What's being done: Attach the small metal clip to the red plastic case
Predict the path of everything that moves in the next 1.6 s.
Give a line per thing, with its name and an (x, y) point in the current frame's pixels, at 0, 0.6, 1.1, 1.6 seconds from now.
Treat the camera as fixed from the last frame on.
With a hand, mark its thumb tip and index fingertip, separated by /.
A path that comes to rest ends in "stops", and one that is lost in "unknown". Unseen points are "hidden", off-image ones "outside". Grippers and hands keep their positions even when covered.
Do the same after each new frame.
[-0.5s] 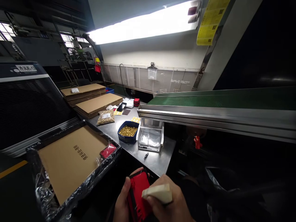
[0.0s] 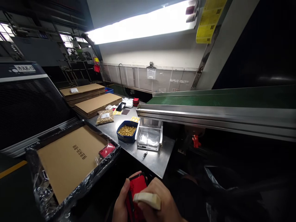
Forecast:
red and black plastic case: (136, 194) (136, 199) (140, 195) (138, 204)
beige rounded pad: (148, 199) (158, 158) stops
left hand: (131, 177)/(138, 172) (118, 181)/(135, 172) (152, 212)/(135, 168) outside/(134, 177)
right hand: (142, 193)/(142, 191) (159, 156)/(164, 149) (150, 185)/(147, 178) (146, 201)/(145, 185)

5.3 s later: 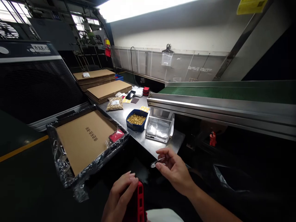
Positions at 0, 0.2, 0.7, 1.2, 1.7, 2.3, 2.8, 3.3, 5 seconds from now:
red and black plastic case: (138, 202) (142, 207) (143, 211) (142, 213) (148, 215) (150, 217) (150, 211) (152, 210) hidden
small metal nail clipper: (157, 162) (161, 170) (157, 181) (156, 187) (162, 189) (163, 191) (165, 180) (166, 186) hidden
left hand: (149, 219)/(138, 182) (150, 219)/(141, 184) outside/(141, 186) outside/(142, 189) outside/(149, 190) outside/(153, 190) outside/(152, 186) outside/(153, 187) unknown
right hand: (157, 162)/(157, 155) (162, 176)/(161, 166) (159, 191)/(156, 179) (159, 193)/(157, 183) (164, 201)/(162, 184) (166, 200)/(162, 188) (167, 188)/(165, 178) (168, 197)/(165, 182) unknown

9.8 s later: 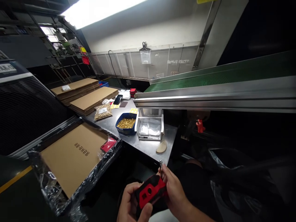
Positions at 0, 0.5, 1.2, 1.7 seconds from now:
small metal nail clipper: (161, 165) (165, 159) (174, 165) (195, 189)
right hand: (164, 163)/(159, 172) (167, 162)/(163, 170) (177, 170)/(166, 168) (197, 194)/(182, 187)

